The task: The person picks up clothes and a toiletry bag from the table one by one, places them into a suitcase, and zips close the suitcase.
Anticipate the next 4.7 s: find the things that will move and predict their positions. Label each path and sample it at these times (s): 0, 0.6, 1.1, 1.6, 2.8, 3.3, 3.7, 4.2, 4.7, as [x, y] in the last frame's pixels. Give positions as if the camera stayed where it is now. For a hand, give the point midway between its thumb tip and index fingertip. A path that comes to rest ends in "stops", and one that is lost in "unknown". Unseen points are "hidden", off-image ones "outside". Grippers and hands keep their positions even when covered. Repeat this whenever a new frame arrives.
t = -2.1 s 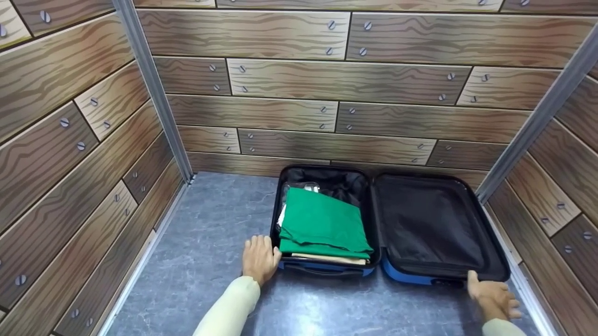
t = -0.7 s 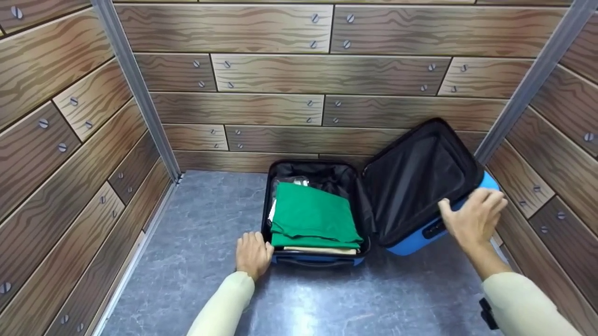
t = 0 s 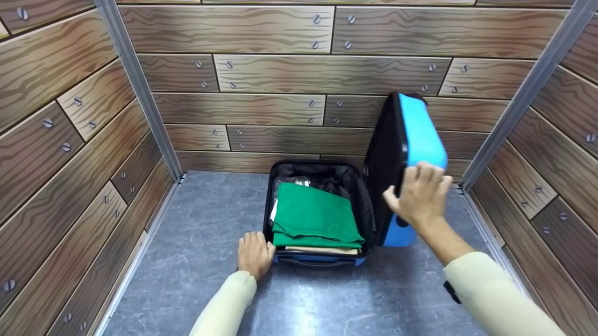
blue hard-shell suitcase: [341, 201] [321, 196] [315, 200] stops
left hand: [276, 244] [262, 255] [264, 233] [308, 202] [322, 215] stops
right hand: [407, 186] [341, 222] [352, 230] [386, 220] [375, 232] [375, 234] [379, 239] [382, 251] [381, 263]

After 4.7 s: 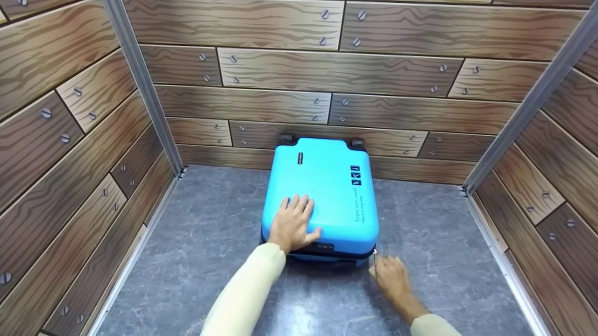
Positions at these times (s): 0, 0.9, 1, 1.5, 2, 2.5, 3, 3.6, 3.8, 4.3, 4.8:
left hand: [325, 216] [326, 217] [328, 217] [300, 210] [297, 211] [281, 243] [300, 259] [299, 258] [299, 259] [289, 261] [270, 258]
right hand: [383, 265] [320, 269] [318, 269] [317, 270] [300, 269] [331, 228] [340, 216] [334, 220] [317, 228] [317, 233] [320, 237]

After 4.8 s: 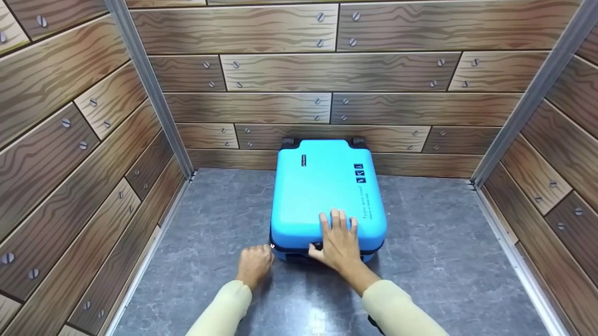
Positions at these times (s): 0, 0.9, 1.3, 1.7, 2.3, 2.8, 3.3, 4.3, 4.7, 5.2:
blue hard-shell suitcase: [328, 199] [338, 206] [346, 214] [347, 216] [347, 217] [346, 216] [345, 226] stops
left hand: [278, 255] [282, 247] [292, 253] [297, 258] [294, 251] [291, 245] [298, 267] [289, 251] [298, 267] [295, 263]
right hand: [325, 233] [340, 243] [360, 252] [349, 246] [316, 232] [316, 235] [331, 255] [323, 248] [340, 254] [342, 253]

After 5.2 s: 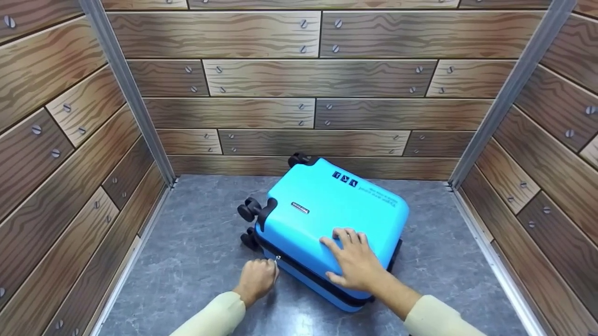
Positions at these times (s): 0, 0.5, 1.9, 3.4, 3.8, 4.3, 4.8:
left hand: [282, 269] [281, 265] [271, 257] [264, 250] [262, 247] stops

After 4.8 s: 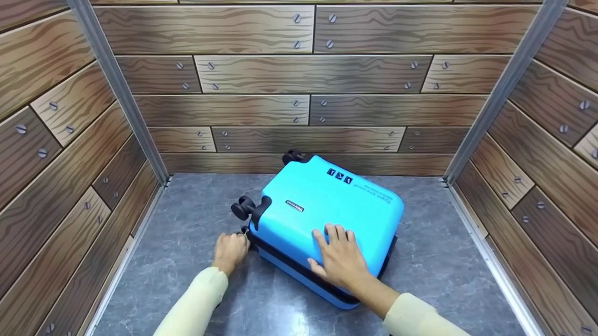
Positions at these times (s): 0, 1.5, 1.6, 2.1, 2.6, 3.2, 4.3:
blue hard-shell suitcase: [325, 230] [340, 225] stops
left hand: [255, 245] [279, 280] [279, 279] [278, 276] [276, 272] [276, 268] [264, 259]
right hand: [321, 247] [306, 245] [299, 243] stops

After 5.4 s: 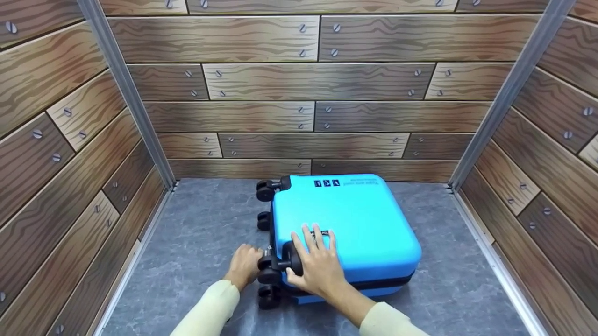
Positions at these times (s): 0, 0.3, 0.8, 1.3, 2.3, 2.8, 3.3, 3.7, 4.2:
blue hard-shell suitcase: [343, 235] [342, 237] [343, 239] [345, 241] [349, 245] [350, 246] [356, 241] [352, 226] [353, 221]
left hand: [268, 260] [270, 261] [272, 256] [274, 254] [272, 255] [278, 255] [282, 251] [301, 268] [311, 264]
right hand: [298, 252] [299, 257] [304, 263] [310, 268] [331, 289] [335, 290] [357, 283] [403, 252] [394, 241]

